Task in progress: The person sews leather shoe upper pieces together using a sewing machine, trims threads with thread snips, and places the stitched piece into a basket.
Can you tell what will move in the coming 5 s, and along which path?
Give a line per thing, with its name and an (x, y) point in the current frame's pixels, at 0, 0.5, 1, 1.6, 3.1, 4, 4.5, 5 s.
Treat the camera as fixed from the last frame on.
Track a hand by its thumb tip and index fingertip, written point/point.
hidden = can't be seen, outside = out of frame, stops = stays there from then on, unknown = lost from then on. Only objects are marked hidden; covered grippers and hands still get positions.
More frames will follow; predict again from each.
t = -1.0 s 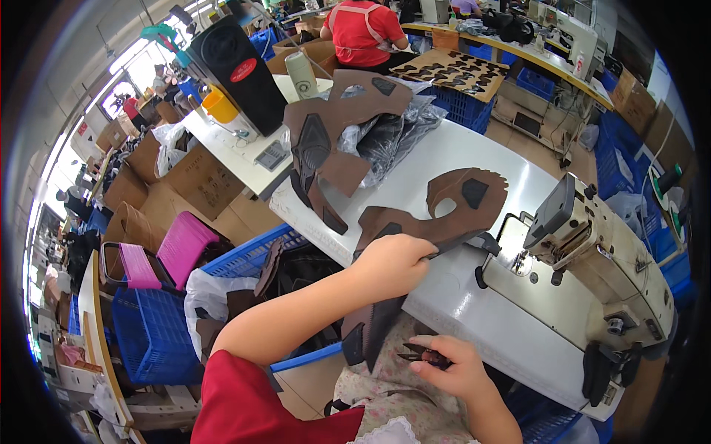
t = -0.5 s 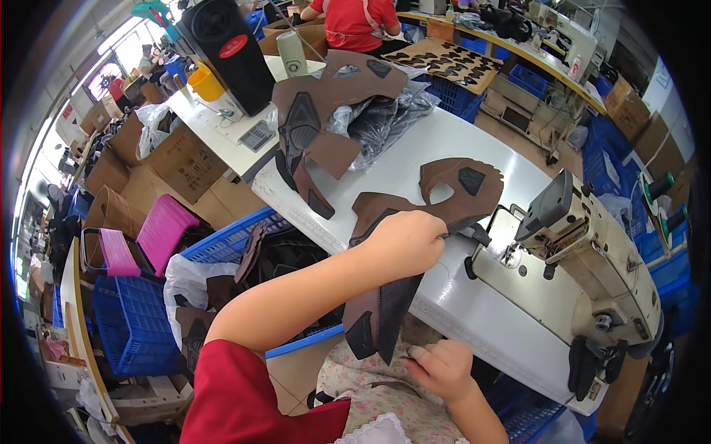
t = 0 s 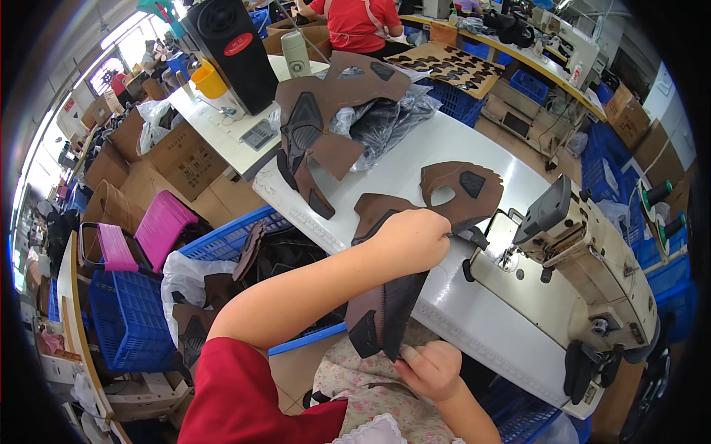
brown leather shoe upper: (411, 222) (426, 226) (437, 230) (445, 228) (447, 232) (177, 311) (202, 325) (183, 304)
black thread snips: (403, 359) (448, 382) (409, 370) (414, 374) (440, 365) (482, 337) (466, 335) (482, 322)
left hand: (436, 240)/(441, 237) (454, 248)/(450, 249) (464, 254)/(456, 253) (462, 248)/(453, 249) (460, 246)/(454, 247) (156, 334)/(168, 317) (228, 351)/(227, 350) (263, 176)/(256, 160)
right hand: (394, 361)/(402, 353) (425, 379)/(442, 369) (415, 377)/(426, 347) (419, 384)/(427, 351) (434, 372)/(442, 358) (478, 331)/(481, 316) (459, 332)/(461, 320) (478, 324)/(481, 317)

